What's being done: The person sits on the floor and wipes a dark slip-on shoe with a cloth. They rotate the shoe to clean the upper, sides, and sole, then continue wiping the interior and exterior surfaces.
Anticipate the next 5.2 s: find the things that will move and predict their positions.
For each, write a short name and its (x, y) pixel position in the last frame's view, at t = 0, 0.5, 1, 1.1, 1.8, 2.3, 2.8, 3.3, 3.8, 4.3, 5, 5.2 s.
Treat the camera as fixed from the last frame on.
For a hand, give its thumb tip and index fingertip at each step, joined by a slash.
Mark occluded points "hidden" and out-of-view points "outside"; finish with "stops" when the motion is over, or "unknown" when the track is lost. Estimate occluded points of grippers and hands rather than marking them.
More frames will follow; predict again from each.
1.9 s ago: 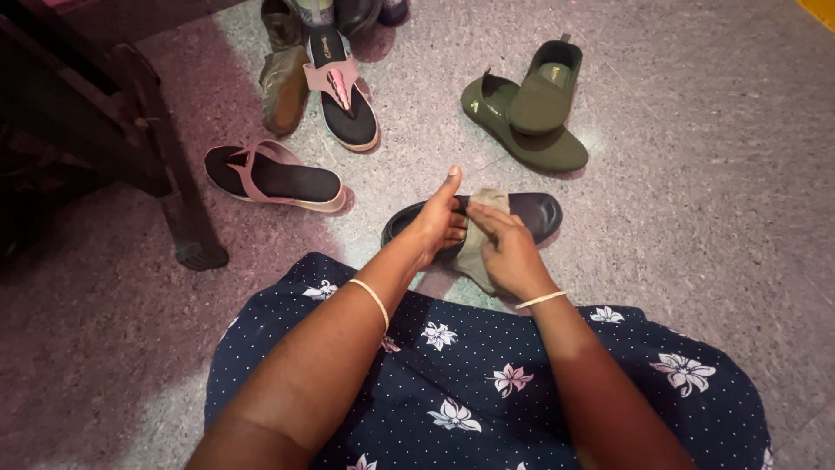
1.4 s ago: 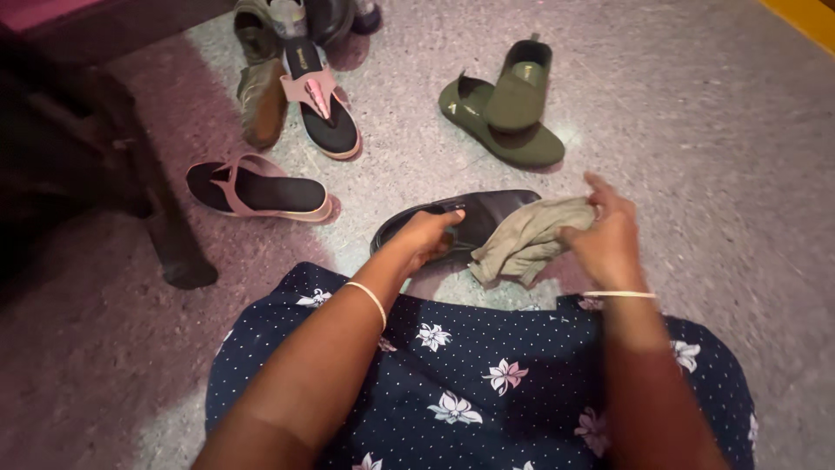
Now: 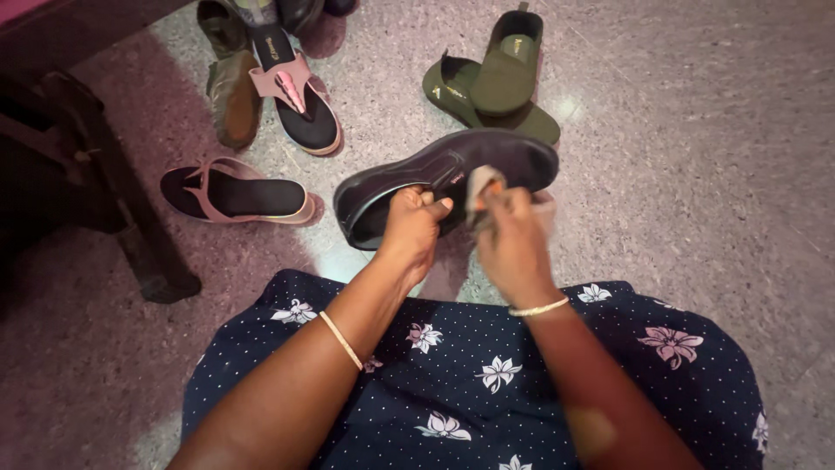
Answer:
dark leather slip-on shoe: (450, 178) (448, 190) (475, 215) (478, 218) (461, 186) (466, 186) (458, 185) (452, 186) (453, 182) stops
beige cloth with orange trim: (493, 202) (460, 220) (438, 237) (428, 244) (461, 236) (442, 236) (437, 236) (430, 239) (431, 236) (430, 236) (483, 228) (434, 229)
left hand: (452, 202)/(453, 178) (447, 191)/(448, 184) (410, 165)/(450, 207) (426, 180)/(467, 213) (430, 187)/(434, 190) (421, 186)/(428, 185) (415, 187)/(434, 191) (408, 182)/(433, 184) (405, 180)/(431, 180) (405, 180)/(432, 181) (402, 176)/(420, 177) (401, 179)/(419, 178)
right hand: (485, 229)/(480, 194) (463, 255)/(471, 209) (443, 273)/(434, 241) (449, 279)/(436, 249) (471, 255)/(477, 190) (453, 266)/(462, 194) (443, 272)/(441, 218) (437, 276)/(432, 218) (440, 271)/(437, 209) (437, 273)/(433, 214) (487, 230)/(526, 168) (439, 266)/(441, 198)

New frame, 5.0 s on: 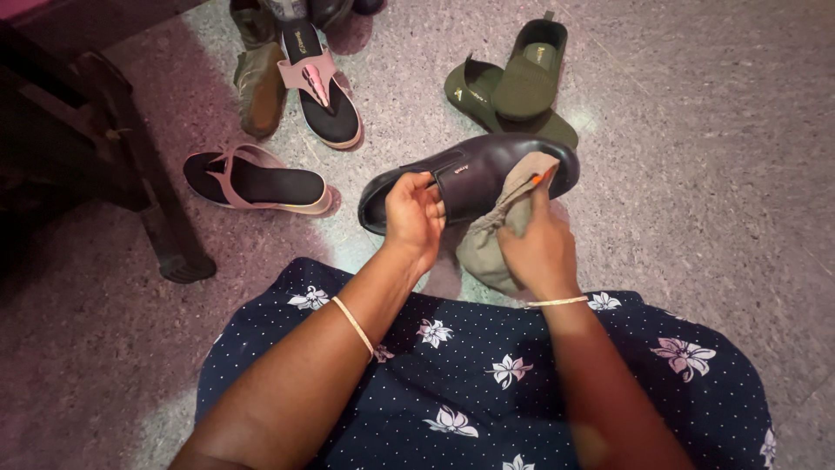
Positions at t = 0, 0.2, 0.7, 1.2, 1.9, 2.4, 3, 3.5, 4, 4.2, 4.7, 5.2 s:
dark leather slip-on shoe: (468, 183) (470, 177) (471, 177) (474, 183) (464, 185) (462, 184) (461, 192) (466, 192) (462, 189) (456, 185) (446, 185) (449, 191)
beige cloth with orange trim: (500, 228) (452, 227) (452, 230) (451, 228) (499, 225) (496, 230) (506, 233) (504, 238) (502, 240) (472, 229) (464, 233) (476, 232)
left hand: (423, 173)/(441, 175) (421, 176)/(439, 176) (422, 178)/(444, 176) (426, 177)/(449, 178) (426, 174)/(444, 180) (429, 173)/(446, 176) (431, 183)/(449, 183) (462, 190)/(460, 187) (456, 186)/(453, 187) (457, 188)/(455, 186) (427, 173)/(428, 176) (432, 175)/(434, 181)
right hand: (504, 231)/(545, 172) (454, 263)/(460, 197) (453, 261)/(460, 197) (454, 266)/(459, 210) (503, 225)/(560, 164) (500, 225)/(557, 166) (507, 222)/(553, 176) (504, 220)/(544, 174) (503, 224)/(542, 183) (469, 250)/(490, 184) (470, 260)/(480, 204) (481, 247)/(499, 195)

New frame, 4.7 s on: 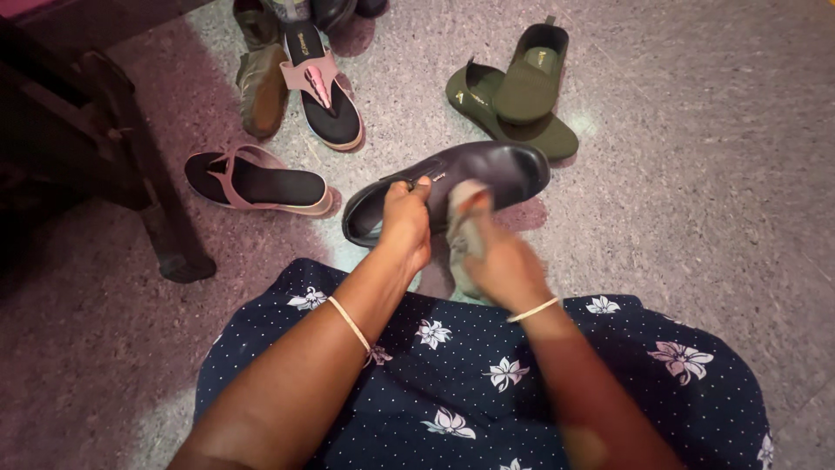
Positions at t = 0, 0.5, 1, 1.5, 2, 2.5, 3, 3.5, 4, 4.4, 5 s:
beige cloth with orange trim: (465, 235) (476, 234) (485, 234) (510, 238) (502, 208) (497, 234) (488, 242) (475, 242) (469, 236) (486, 238) (449, 236)
left hand: (428, 175)/(429, 178) (433, 177)/(435, 183) (435, 180)/(438, 185) (434, 181)/(437, 186) (424, 176)/(425, 182) (415, 177)/(439, 176) (410, 165)/(441, 174) (413, 166)/(444, 178) (412, 164)/(449, 176) (417, 166)/(451, 176) (419, 159)/(450, 180)
right hand: (470, 262)/(481, 206) (481, 249)/(499, 197) (488, 233)/(518, 177) (530, 211)/(552, 181) (506, 224)/(507, 190) (509, 223)/(527, 179) (494, 228)/(527, 183) (474, 244)/(497, 193) (461, 250)/(475, 201) (491, 229)/(523, 185) (445, 262)/(448, 214)

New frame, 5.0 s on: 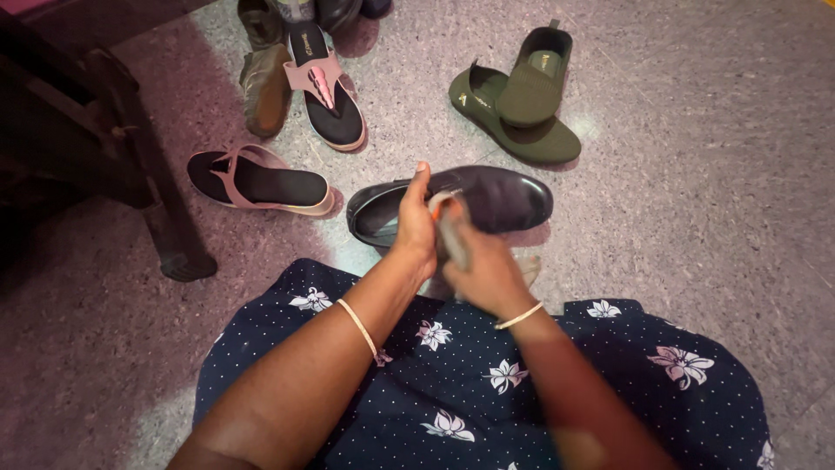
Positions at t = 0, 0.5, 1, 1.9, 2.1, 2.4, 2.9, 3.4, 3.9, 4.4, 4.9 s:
dark leather slip-on shoe: (459, 198) (460, 196) (462, 200) (460, 198) (446, 208) (450, 202) (435, 185) (448, 208) (461, 214) (452, 201) (439, 188)
beige cloth with orange trim: (451, 238) (451, 237) (444, 240) (448, 236) (464, 237) (494, 244) (465, 243) (454, 239) (461, 230) (501, 252) (443, 259)
left hand: (422, 161)/(453, 182) (420, 161)/(450, 181) (422, 156)/(452, 180) (419, 163)/(452, 178) (431, 168)/(471, 181) (421, 162)/(457, 175) (387, 144)/(426, 156) (444, 196)/(451, 205) (444, 189)/(460, 199) (427, 172)/(445, 176) (392, 163)/(407, 176)
right hand: (447, 264)/(450, 216) (449, 265)/(449, 214) (446, 270)/(443, 211) (450, 267)/(441, 206) (467, 248)/(471, 186) (501, 232)/(540, 173) (456, 260)/(477, 213) (455, 254)/(463, 192) (463, 256)/(466, 197) (517, 229)/(565, 190) (442, 276)/(442, 256)

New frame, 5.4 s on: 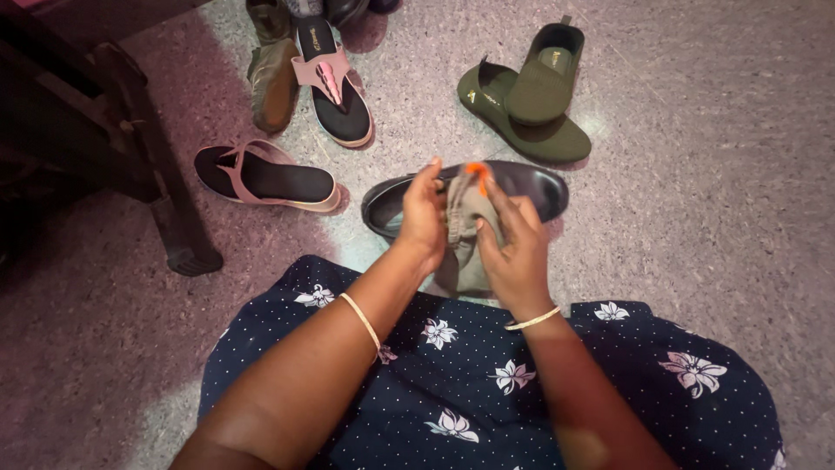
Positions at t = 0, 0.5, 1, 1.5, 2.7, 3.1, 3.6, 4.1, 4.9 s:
dark leather slip-on shoe: (457, 197) (452, 193) (470, 207) (455, 198) (480, 248) (468, 237) (466, 228) (464, 226) (470, 229)
beige cloth with orange trim: (467, 232) (477, 239) (487, 238) (572, 201) (568, 216) (547, 251) (542, 287) (530, 281) (582, 270)
left hand: (431, 167)/(448, 182) (422, 151)/(443, 170) (447, 165)/(476, 182) (401, 139)/(424, 174) (478, 190)/(477, 212) (472, 178)/(465, 198) (468, 172)/(462, 192) stops
right hand: (482, 225)/(487, 181) (503, 232)/(490, 209) (515, 224)/(508, 192) (601, 204)/(590, 188) (581, 192)/(571, 165) (574, 227)/(562, 218) (518, 259)/(509, 255) (505, 258)/(506, 242) (610, 225)/(600, 193)

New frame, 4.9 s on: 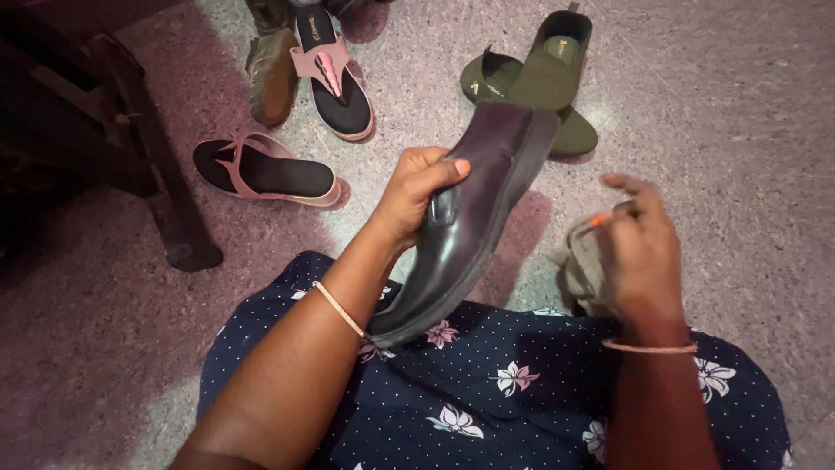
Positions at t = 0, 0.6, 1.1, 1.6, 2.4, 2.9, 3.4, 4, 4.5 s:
dark leather slip-on shoe: (470, 222) (462, 217) (433, 189) (424, 164) (466, 181) (477, 202) (481, 202) (471, 187) (481, 191)
beige cloth with orange trim: (586, 264) (575, 241) (441, 288) (504, 276) (522, 233) (490, 215) (490, 218) (482, 230) (491, 220)
left hand: (464, 164)/(458, 186) (452, 156)/(451, 178) (420, 138)/(415, 164) (363, 118)/(383, 128) (425, 145)/(443, 168) (459, 162)/(497, 172) (473, 198)/(474, 199) (454, 184)/(451, 183) (472, 192)/(472, 198)
right hand: (616, 217)/(606, 185) (607, 197)/(628, 191) (456, 323)/(437, 304) (553, 263)/(541, 240) (546, 202)/(559, 169) (476, 226)/(480, 181) (472, 225)/(489, 173) (495, 229)/(486, 200) (506, 215)/(497, 186)

